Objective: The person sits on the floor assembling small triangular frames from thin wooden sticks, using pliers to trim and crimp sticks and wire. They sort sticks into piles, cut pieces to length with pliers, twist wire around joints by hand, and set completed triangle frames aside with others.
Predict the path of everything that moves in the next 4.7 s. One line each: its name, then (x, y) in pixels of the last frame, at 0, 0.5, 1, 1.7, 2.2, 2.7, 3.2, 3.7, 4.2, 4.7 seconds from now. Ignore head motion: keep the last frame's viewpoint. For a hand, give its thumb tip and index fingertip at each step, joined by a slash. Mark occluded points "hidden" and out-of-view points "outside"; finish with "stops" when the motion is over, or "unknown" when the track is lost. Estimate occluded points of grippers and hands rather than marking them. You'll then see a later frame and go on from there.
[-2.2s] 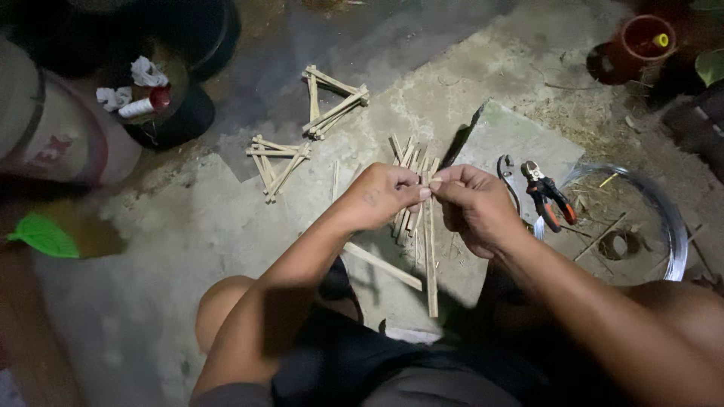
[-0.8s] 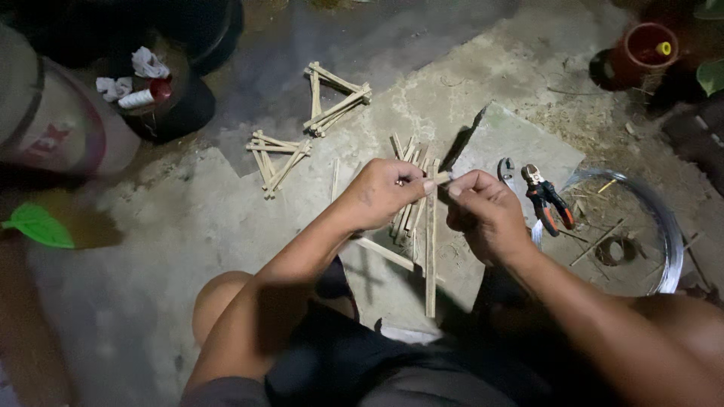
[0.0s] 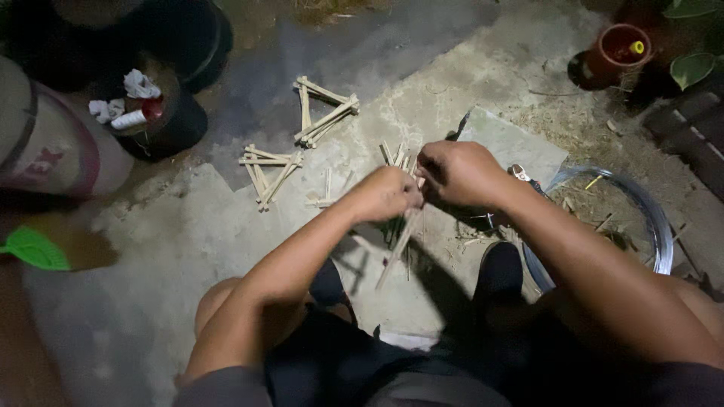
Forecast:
partly assembled wooden stick frame: (403, 240) (396, 224) (405, 244) (400, 266) (391, 255) (406, 261) (413, 261) (409, 249) (409, 244) (405, 227)
left hand: (419, 202)/(416, 203) (413, 179)/(406, 177) (409, 182)/(403, 192) (414, 223)/(408, 229) (406, 213)/(396, 216) (411, 203)/(403, 215) (404, 196)/(407, 204) (405, 188)/(404, 199) (388, 175)/(400, 197) (401, 196)/(398, 186)
right hand: (425, 176)/(427, 166) (435, 182)/(441, 184) (436, 196)/(437, 196) (421, 207)/(419, 213) (413, 207)/(424, 202) (425, 211)/(420, 202) (419, 214)/(416, 201) (415, 213)/(415, 201) (398, 196)/(416, 202) (409, 198)/(420, 195)

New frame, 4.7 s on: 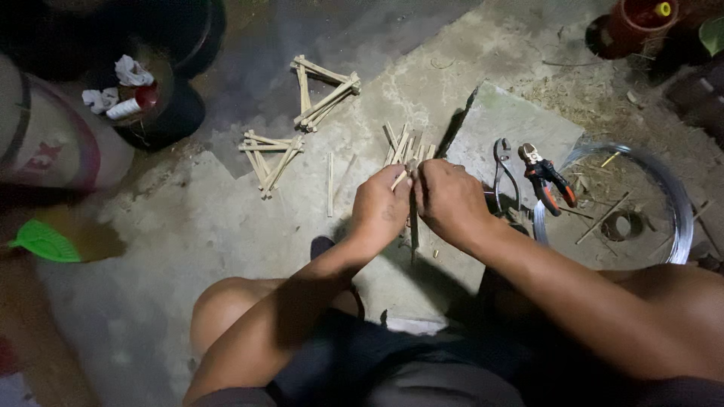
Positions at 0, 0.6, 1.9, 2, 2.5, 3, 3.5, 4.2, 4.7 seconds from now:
partly assembled wooden stick frame: (412, 213) (391, 178) (353, 192) (350, 193) (372, 195) (341, 203) stops
orange and black cutting pliers: (543, 175) (543, 175) (543, 175) (543, 175) (535, 162) (425, 214) (427, 202) stops
left hand: (406, 180)/(403, 170) (419, 169)/(422, 144) (401, 164)/(400, 149) (391, 163)/(391, 151) (387, 164)/(390, 157) (397, 164)/(392, 151) (405, 162)/(400, 144) (408, 165)/(402, 146) (410, 166)/(405, 146)
right hand: (415, 182)/(426, 179) (436, 154)/(438, 163) (477, 127)/(477, 123) (514, 133)/(521, 130) (521, 168)/(533, 178) (418, 240)/(408, 229) (425, 226)/(416, 217) stops

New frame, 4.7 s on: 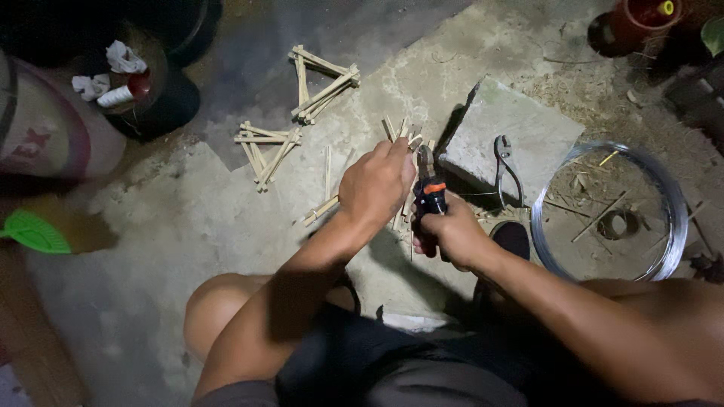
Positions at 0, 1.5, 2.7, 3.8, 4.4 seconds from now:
partly assembled wooden stick frame: (339, 198) (399, 201) (409, 209) (349, 173) (348, 171)
orange and black cutting pliers: (430, 198) (540, 161) (544, 170) stops
silver slip-joint pliers: (506, 167) (506, 167) (494, 165) (495, 104) (437, 182)
left hand: (409, 160)/(405, 141) (405, 172)/(401, 152) (400, 161)/(401, 159) (387, 141)/(385, 119) (390, 160)/(395, 137)
right hand: (422, 222)/(417, 212) (524, 172)/(554, 160) (500, 191)/(514, 180) (504, 155)/(479, 96) (462, 228)/(428, 182)

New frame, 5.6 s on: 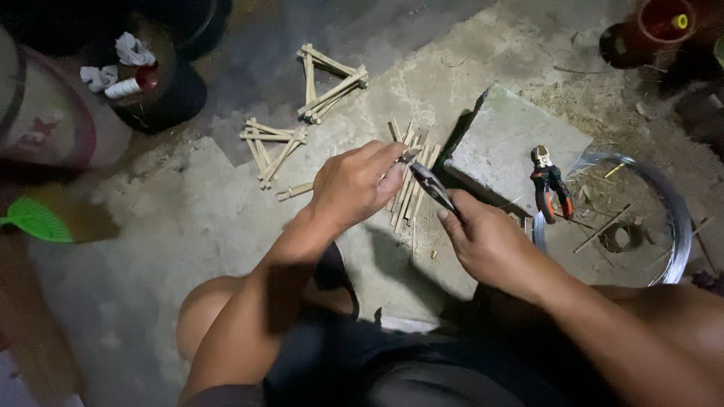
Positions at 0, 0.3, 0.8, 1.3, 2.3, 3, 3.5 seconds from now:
silver slip-joint pliers: (433, 189) (433, 194) (446, 220) (437, 179) (438, 206) (436, 176) (433, 175)
left hand: (396, 171)/(403, 151) (397, 170)/(405, 149) (402, 166)/(410, 144) (391, 163)/(387, 157) (397, 170)/(396, 157) (394, 160)/(392, 155) (397, 162)/(394, 162)
right hand: (443, 217)/(446, 209) (439, 217)/(441, 219) (450, 229)/(421, 221) (459, 214)/(453, 162) (432, 217)/(420, 221) (458, 216)/(450, 162) (456, 202)/(439, 158)

